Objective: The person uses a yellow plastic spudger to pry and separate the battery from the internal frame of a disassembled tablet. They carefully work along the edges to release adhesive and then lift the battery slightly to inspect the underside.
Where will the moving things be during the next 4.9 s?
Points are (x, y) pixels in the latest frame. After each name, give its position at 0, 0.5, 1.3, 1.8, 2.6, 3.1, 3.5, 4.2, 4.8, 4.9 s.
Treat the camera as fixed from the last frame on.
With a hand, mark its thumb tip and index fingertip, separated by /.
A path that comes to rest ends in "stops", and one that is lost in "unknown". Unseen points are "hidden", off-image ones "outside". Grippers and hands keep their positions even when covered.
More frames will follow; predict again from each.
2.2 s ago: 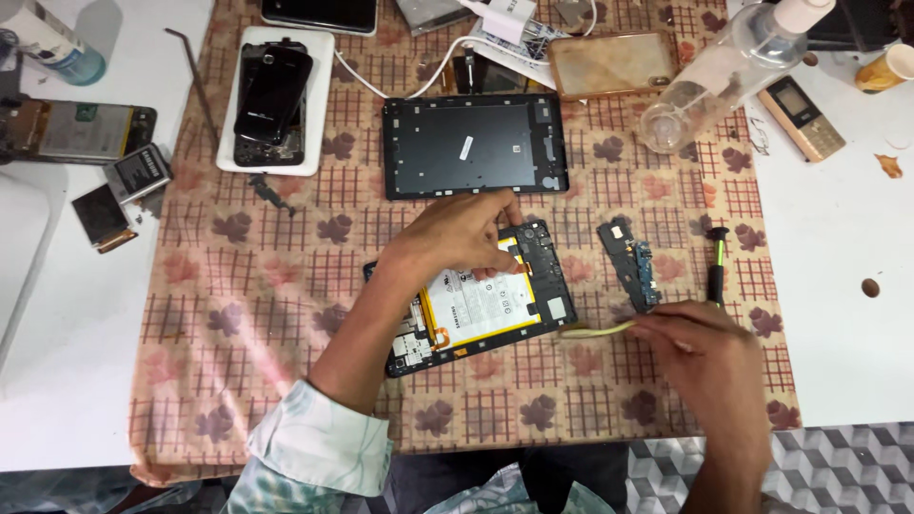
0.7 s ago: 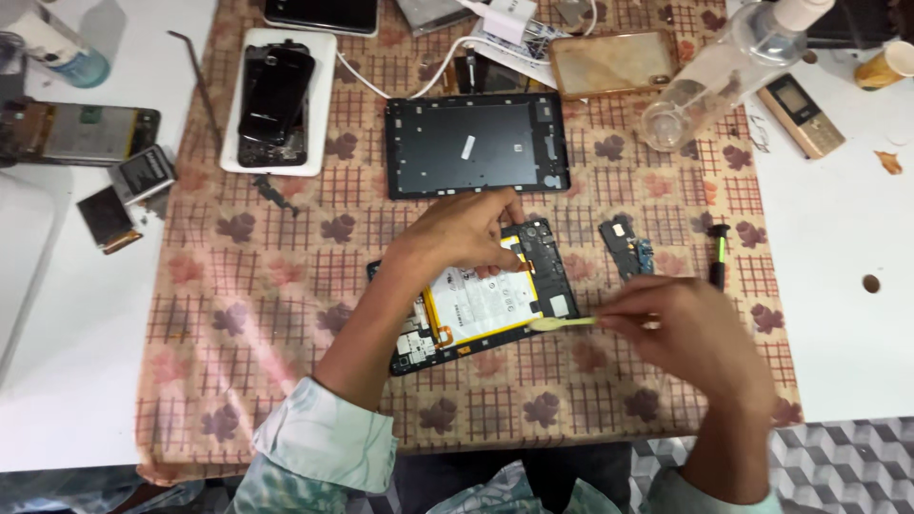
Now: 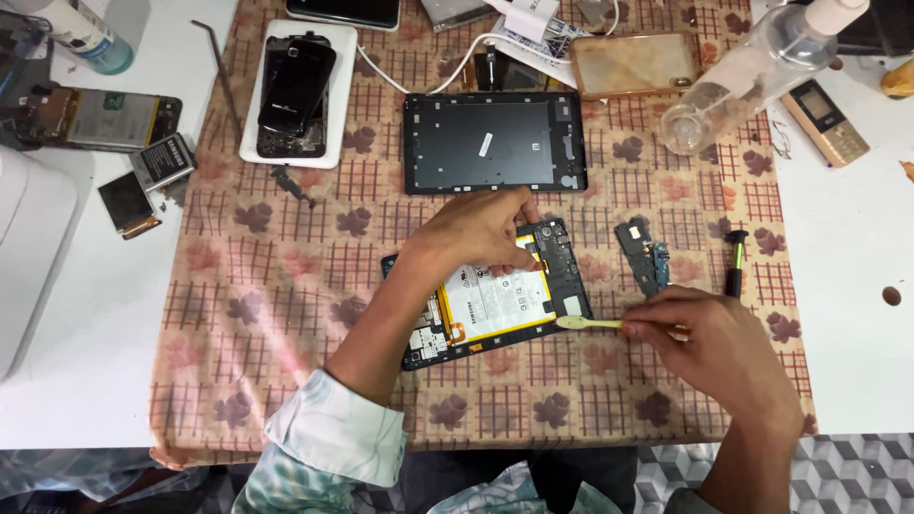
yellow toothbrush: (631, 326) (605, 346) (601, 334) (593, 328) (567, 322) (590, 320) (599, 329) (593, 333) (598, 313) (610, 321)
right hand: (618, 329)/(614, 320) (608, 354)/(613, 347) (593, 355)/(597, 328) (577, 360)/(571, 351) (578, 361)/(574, 335) (581, 351)/(576, 340) (601, 357)/(598, 346) (591, 356)/(588, 340) (604, 340)/(601, 332) (613, 340)/(605, 327)

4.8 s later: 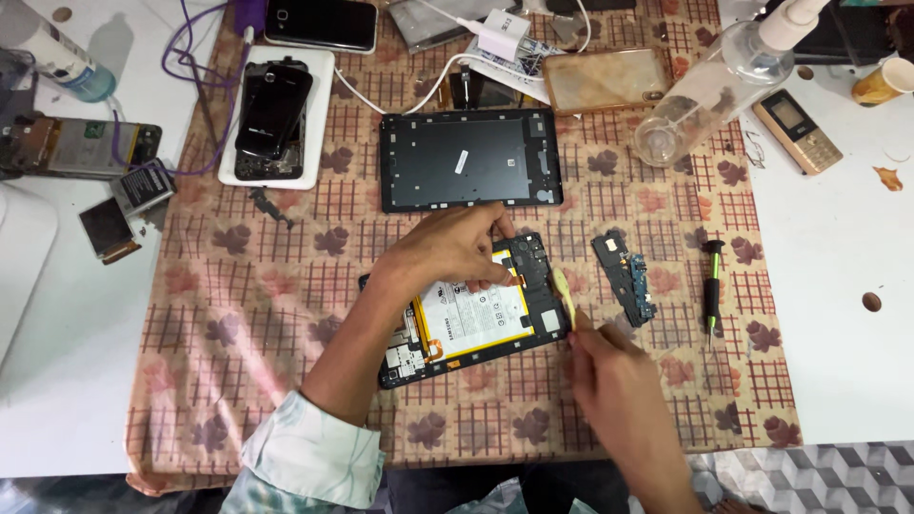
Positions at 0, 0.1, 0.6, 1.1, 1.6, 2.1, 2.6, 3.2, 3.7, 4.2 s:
yellow toothbrush: (576, 327) (587, 335) (598, 359) (581, 333) (604, 360) (600, 350) (600, 342) (595, 345) (592, 341) (608, 353)
right hand: (582, 354)/(580, 346) (591, 353)/(583, 341) (593, 362)/(583, 348) (592, 352)/(580, 344) (603, 371)/(584, 343) (609, 365)/(593, 338) (608, 353)/(595, 332) (606, 358)/(591, 338) (605, 356)/(591, 334) (612, 356)/(596, 331)

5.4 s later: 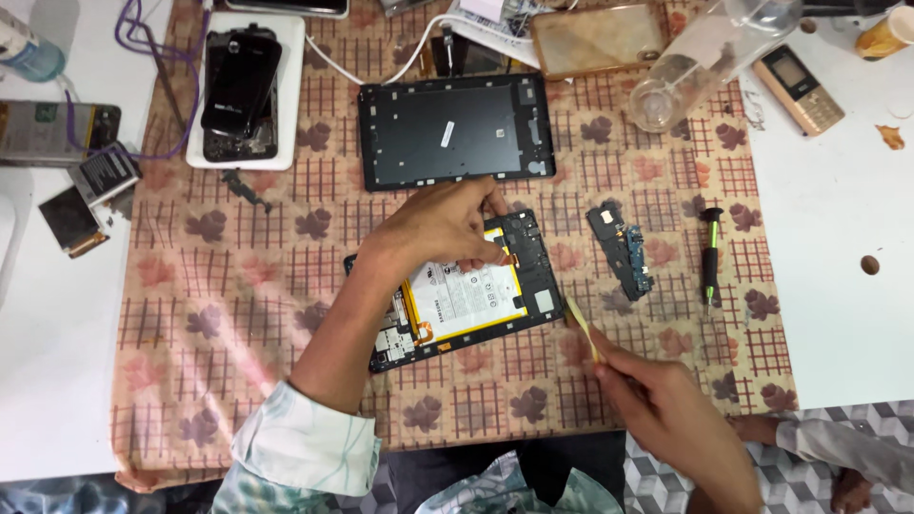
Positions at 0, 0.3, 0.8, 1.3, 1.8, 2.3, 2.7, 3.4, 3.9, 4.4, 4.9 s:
yellow toothbrush: (596, 357) (579, 320) (602, 332) (594, 326) (577, 334) (559, 332) (582, 325) (545, 317) (548, 317) (553, 313) (561, 286)
right hand: (598, 371)/(583, 328) (578, 338)/(569, 291) (610, 345)/(604, 327) (603, 325)/(600, 311) (588, 341)/(589, 327) (569, 338)/(567, 325) (587, 332)/(579, 323) (561, 349)/(553, 331) (548, 334)/(548, 329) (554, 335)/(555, 328) (568, 308)/(567, 288)

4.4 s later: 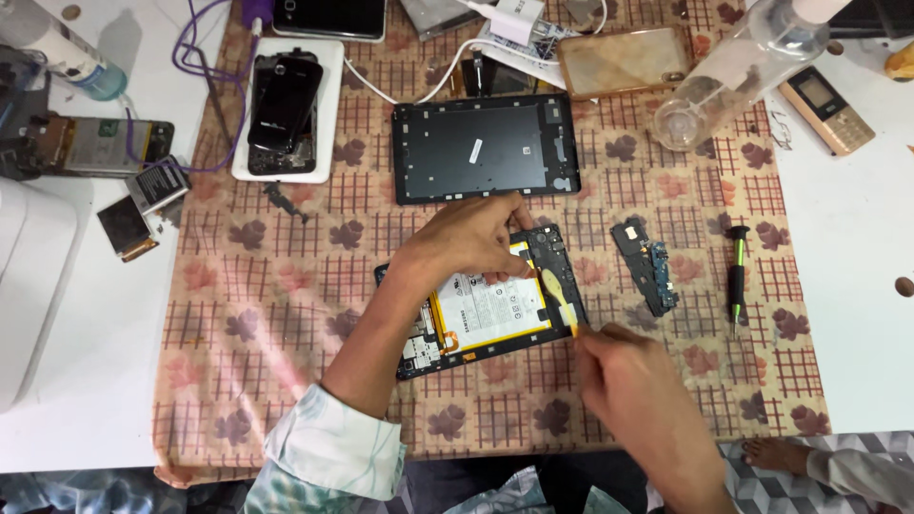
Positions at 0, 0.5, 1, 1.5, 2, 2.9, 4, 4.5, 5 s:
yellow toothbrush: (574, 328) (583, 302) (582, 291) (566, 288) (562, 284) (560, 299) (545, 287) (544, 286) (561, 303)
right hand: (575, 350)/(576, 343) (590, 323)/(588, 303) (591, 322)/(587, 306) (576, 307)/(565, 285) (573, 299)/(566, 284) (566, 318)/(561, 305) (560, 309)/(555, 303) (565, 301)/(557, 288) (569, 319)/(559, 300)

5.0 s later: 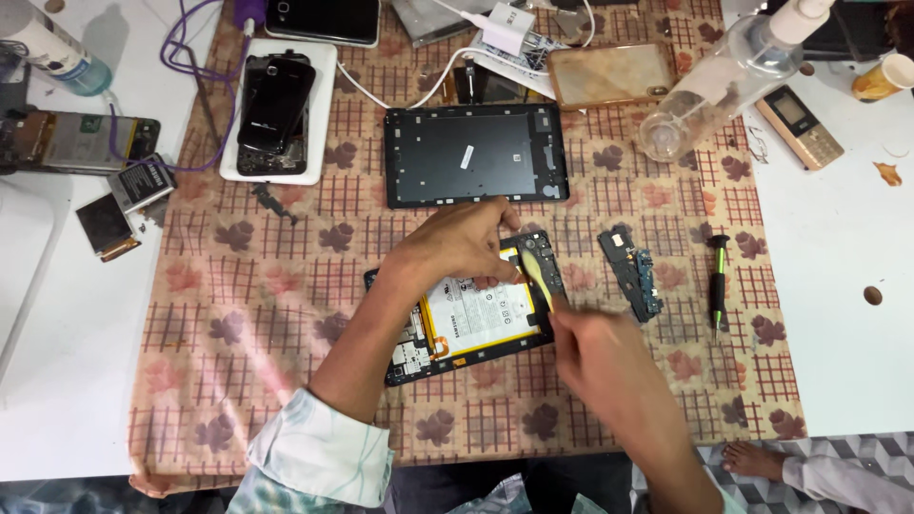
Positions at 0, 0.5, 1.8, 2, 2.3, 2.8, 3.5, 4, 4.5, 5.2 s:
yellow toothbrush: (551, 306) (546, 290) (556, 289) (548, 295) (543, 282) (542, 287) (546, 295) (541, 286) (543, 292) (546, 298)
right hand: (559, 321)/(549, 303) (555, 313)/(549, 293) (562, 294)/(554, 275) (563, 310)/(554, 288) (554, 305)/(544, 289) (550, 311)/(545, 303) (551, 314)/(550, 306) (546, 310)/(544, 291) (546, 321)/(550, 306) (547, 314)/(544, 299)

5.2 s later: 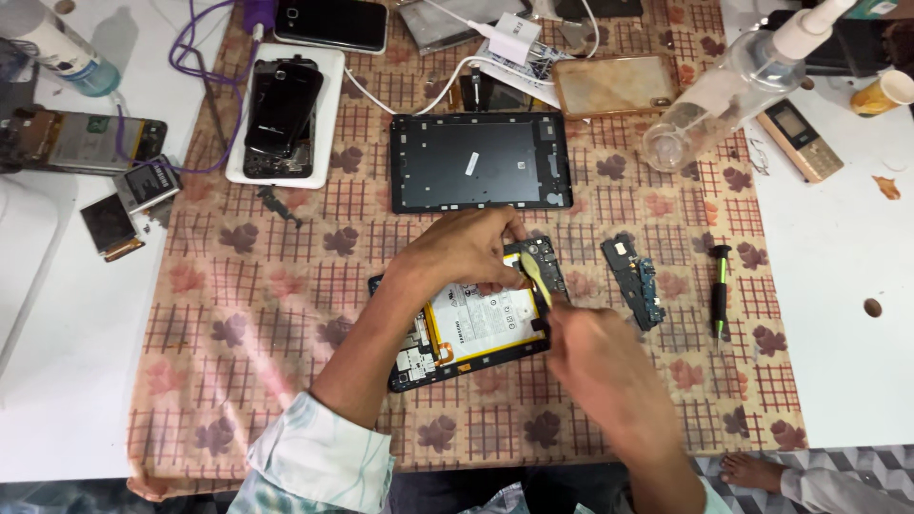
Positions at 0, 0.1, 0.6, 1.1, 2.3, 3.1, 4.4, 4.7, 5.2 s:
yellow toothbrush: (551, 306) (553, 290) (558, 288) (579, 302) (605, 258) (848, 356) (793, 391) (784, 375) (626, 334)
small blue circuit board: (647, 290) (647, 290) (647, 290) (647, 290) (647, 290) (647, 290) hidden (489, 192) (550, 348)
left hand: (517, 289)/(516, 241) (515, 288)/(516, 242) (514, 287)/(517, 237) (515, 285)/(516, 239) (515, 292)/(516, 244) (626, 273)/(639, 263) (457, 32)/outside (532, 204)/(539, 184) (540, 371)/(548, 347)
right hand: (552, 322)/(549, 307) (556, 312)/(547, 286) (558, 318)/(549, 267) (588, 336)/(585, 285) (615, 257)/(604, 246) (851, 358)/(796, 355) (737, 354)/(727, 370) (737, 376)/(737, 342) (578, 342)/(565, 336)

